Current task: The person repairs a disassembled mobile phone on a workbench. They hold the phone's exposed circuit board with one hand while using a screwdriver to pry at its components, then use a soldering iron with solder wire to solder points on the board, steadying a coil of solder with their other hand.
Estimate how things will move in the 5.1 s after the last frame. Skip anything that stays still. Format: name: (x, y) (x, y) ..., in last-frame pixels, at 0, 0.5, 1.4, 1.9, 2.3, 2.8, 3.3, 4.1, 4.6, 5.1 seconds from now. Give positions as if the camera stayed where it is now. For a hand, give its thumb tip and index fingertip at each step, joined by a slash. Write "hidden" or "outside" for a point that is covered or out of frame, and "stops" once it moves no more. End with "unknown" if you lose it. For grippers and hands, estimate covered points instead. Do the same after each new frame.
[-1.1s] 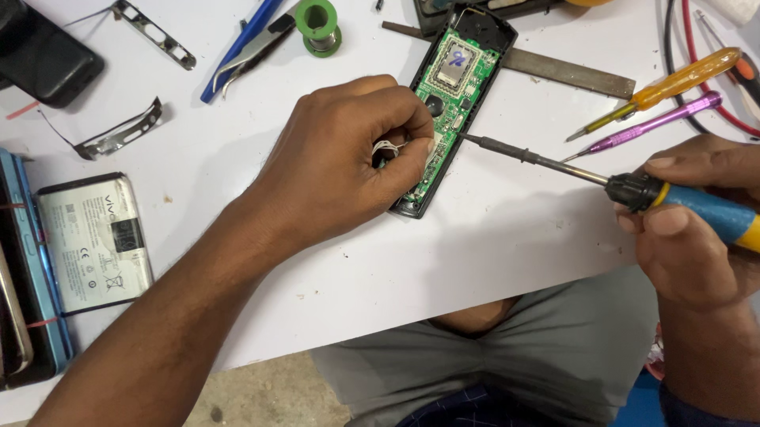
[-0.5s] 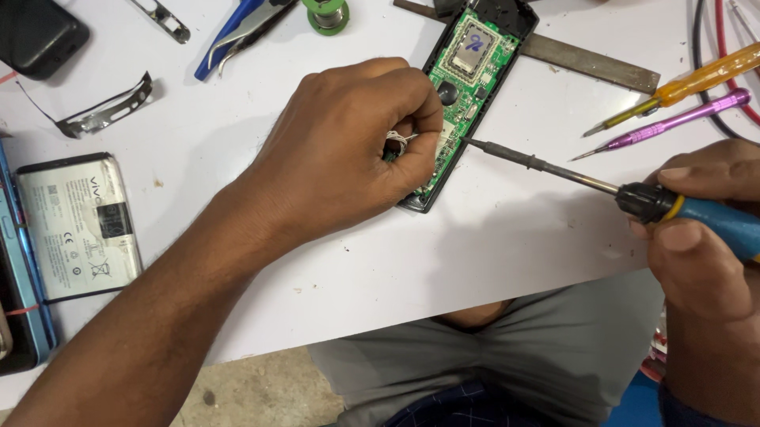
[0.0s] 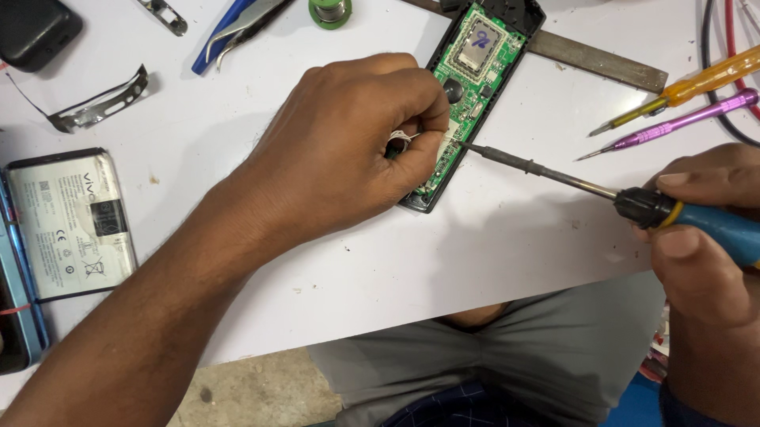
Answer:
coil of thin white wire: (399, 140) (397, 141) (401, 139) (402, 137) (398, 137) (392, 137) (403, 123) stops
left hand: (435, 138)/(426, 136) (435, 139)/(431, 134) (436, 140)/(432, 131) (436, 135)/(434, 124) (443, 114)/(432, 110) (437, 153)/(437, 107) (433, 133)/(428, 124) (430, 139)/(429, 127) stops
right hand: (670, 223)/(675, 183) (655, 216)/(668, 194) (658, 220)/(670, 193) (660, 215)/(667, 187) (653, 217)/(669, 199) (649, 214)/(665, 196) (653, 212)/(663, 191) (661, 218)/(672, 195) (657, 217)/(668, 197) (667, 212)/(668, 185)

